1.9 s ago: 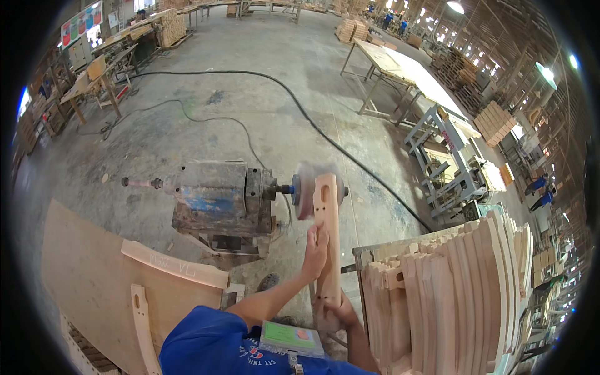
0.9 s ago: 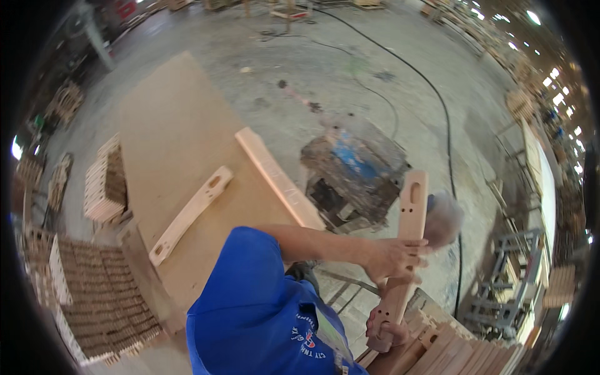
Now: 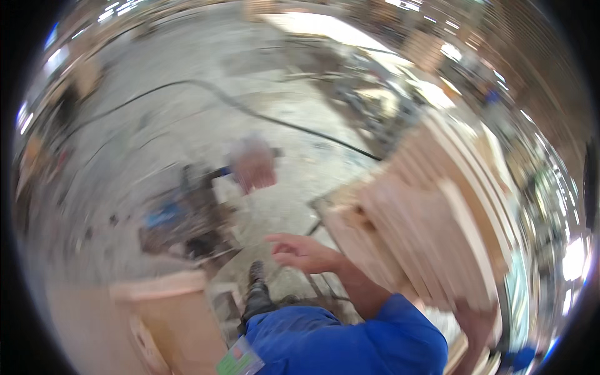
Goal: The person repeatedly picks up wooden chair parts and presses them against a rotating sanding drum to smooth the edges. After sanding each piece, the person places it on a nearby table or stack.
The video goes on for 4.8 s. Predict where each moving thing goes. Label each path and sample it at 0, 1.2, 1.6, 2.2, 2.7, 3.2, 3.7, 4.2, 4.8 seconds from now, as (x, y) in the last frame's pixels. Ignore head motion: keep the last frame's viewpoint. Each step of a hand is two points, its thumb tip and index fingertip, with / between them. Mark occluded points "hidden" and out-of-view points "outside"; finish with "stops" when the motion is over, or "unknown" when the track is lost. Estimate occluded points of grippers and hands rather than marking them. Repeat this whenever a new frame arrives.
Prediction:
curved wooden chair part with slots: hidden (351, 140) (255, 183) (269, 159) (259, 159) (266, 169) (266, 163) (283, 208) (283, 210)
left hand: (150, 336)/(129, 333) (302, 232)/(290, 200) (284, 204)/(283, 195) (289, 171)/(278, 153) (279, 178)/(271, 160) (290, 173)/(285, 157) (283, 181)/(272, 161) (280, 197)/(269, 185) (286, 191)/(289, 178)
right hand: (286, 257)/(276, 237) (361, 160)/(363, 114) (276, 208)/(272, 184) (291, 197)/(269, 193) (287, 216)/(282, 185) (289, 208)/(270, 203) (286, 219)/(287, 188) (298, 273)/(296, 249) (293, 262)/(291, 247)

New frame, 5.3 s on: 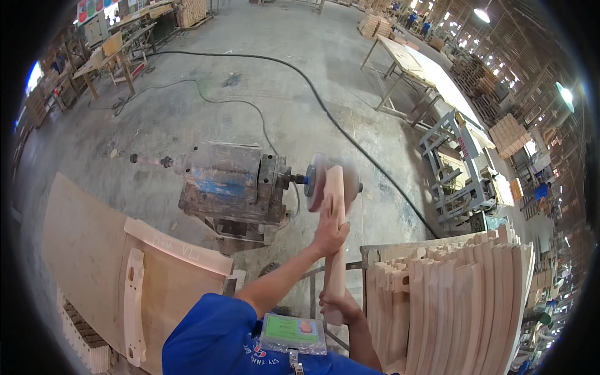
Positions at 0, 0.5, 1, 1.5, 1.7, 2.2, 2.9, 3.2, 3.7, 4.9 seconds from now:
curved wooden chair part with slots: (336, 244) (339, 250) (338, 175) (338, 213) (341, 213) (343, 198) (339, 245) (341, 239) (274, 241) (128, 310)
left hand: (348, 221)/(340, 199) (351, 262)/(362, 249) (351, 213)/(349, 185) (364, 234)/(367, 215) (360, 226)/(361, 210) (344, 220)/(339, 198) (350, 230)/(355, 216) (353, 225)/(358, 211) (280, 274)/(290, 244) (143, 307)/(116, 283)
right hand: (324, 299)/(325, 283) (421, 274)/(397, 256) (328, 230)/(350, 221) (357, 262)/(331, 256) (359, 246)/(327, 246) (327, 257)/(354, 238) (328, 295)/(340, 274) (329, 290)/(339, 275) (318, 305)/(300, 298) (295, 295)/(295, 285)

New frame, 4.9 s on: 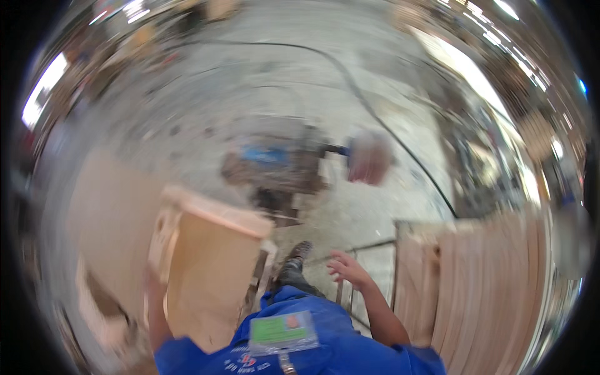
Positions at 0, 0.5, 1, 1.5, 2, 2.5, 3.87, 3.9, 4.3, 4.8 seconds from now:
curved wooden chair part with slots: hidden (484, 300) (498, 303) (485, 271) (379, 210) (357, 205) (362, 180) (360, 187) (366, 166) (373, 220)
left hand: (170, 277)/(143, 253) (169, 250)/(148, 227) (283, 202)/(280, 175) (398, 244)/(408, 221) (394, 160)/(382, 161) (384, 165)/(366, 140) (381, 189)/(383, 172) (380, 201)/(383, 184) (375, 185)/(371, 164) (375, 192)/(370, 180)
right hand: (328, 263)/(328, 255) (351, 264)/(360, 247) (493, 295)/(520, 285) (482, 281)/(499, 264) (370, 284)/(371, 267) (373, 252)/(354, 245) (366, 211)/(356, 200) (366, 225)/(355, 212) (368, 220)/(378, 192) (367, 267)/(367, 248)

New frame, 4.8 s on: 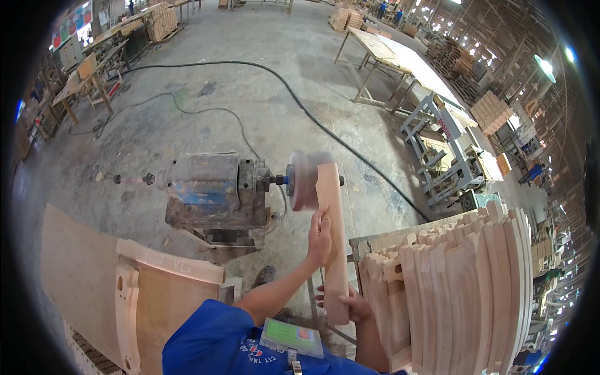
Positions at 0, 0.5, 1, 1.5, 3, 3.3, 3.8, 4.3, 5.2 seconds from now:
curved wooden chair part with slots: (334, 244) (324, 231) (320, 239) (308, 226) (332, 195) (330, 222) (331, 235) (323, 238) (190, 295)
left hand: (330, 220)/(325, 207) (332, 220)/(338, 208) (328, 218)/(318, 209) (317, 244)/(334, 244) (335, 223)/(334, 202) (330, 243)/(327, 222) (341, 228)/(333, 206) (334, 218)/(334, 200) (192, 313)/(195, 297)
right hand: (333, 299)/(331, 277) (319, 289)/(334, 260) (319, 297)/(318, 275) (353, 287)/(343, 260) (324, 250)/(335, 230) (324, 279)/(342, 251) (328, 288)/(331, 270) (324, 287)/(325, 273) (255, 327)/(232, 321)

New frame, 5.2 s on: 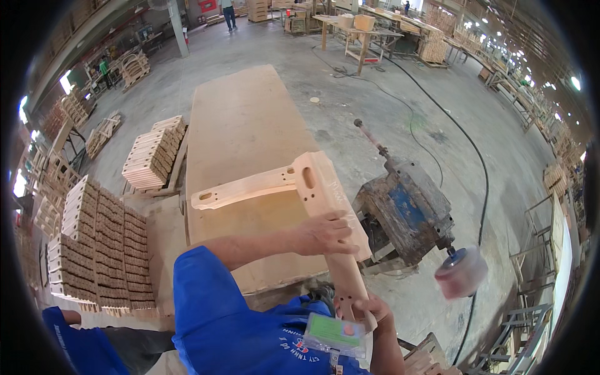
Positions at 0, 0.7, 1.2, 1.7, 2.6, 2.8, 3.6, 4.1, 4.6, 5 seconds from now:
curved wooden chair part with slots: (333, 239) (260, 179) stops
curved wooden chair part with slots: hidden hidden hidden (509, 359) (463, 297) (459, 285) (436, 308) (436, 307) (439, 311) (440, 306)
left hand: (331, 249)/(355, 245) (262, 187)/(264, 159) (359, 225)/(367, 203) (435, 346)/(460, 317) (463, 309)/(477, 288) (459, 299)/(471, 285) (431, 323)/(446, 310) (428, 327)/(437, 324) (436, 322)/(446, 311) (450, 310)/(461, 294)
right hand: (362, 305)/(343, 285) (408, 353)/(437, 335) outside (441, 326)/(467, 307) (436, 330)/(434, 311) (438, 320)/(436, 299) (392, 337)/(414, 333) (387, 342)/(398, 329) (416, 311)/(423, 307) (396, 336)/(411, 329)

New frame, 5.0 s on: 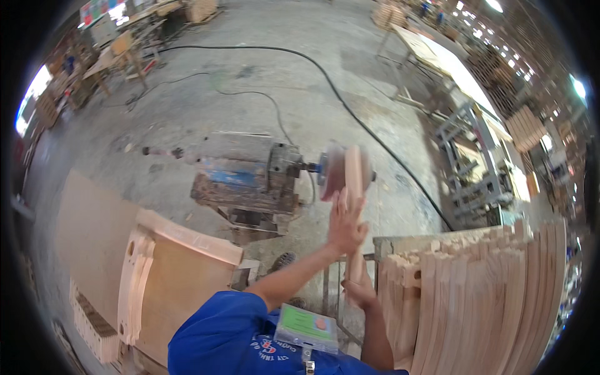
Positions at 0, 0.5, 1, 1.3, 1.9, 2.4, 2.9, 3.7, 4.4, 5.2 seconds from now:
curved wooden chair part with slots: (354, 225) (352, 235) (345, 232) (331, 238) (353, 178) (356, 191) (353, 180) (355, 222) (339, 245) (121, 274)
left hand: (366, 221)/(363, 199) (362, 222)/(371, 209) (355, 220)/(353, 214) (336, 249)/(350, 242) (365, 206)/(362, 179) (377, 203)/(375, 185) (360, 207)/(360, 185) (362, 223)/(369, 208) (345, 238)/(354, 213) (133, 279)/(113, 260)
right hand: (345, 283)/(353, 261) (337, 296)/(349, 270) (343, 298)/(335, 281) (415, 275)/(384, 252) (338, 234)/(360, 230) (368, 228)/(339, 225) (343, 242)/(367, 226) (336, 286)/(348, 265) (350, 304)/(337, 296) (341, 295)/(338, 279)

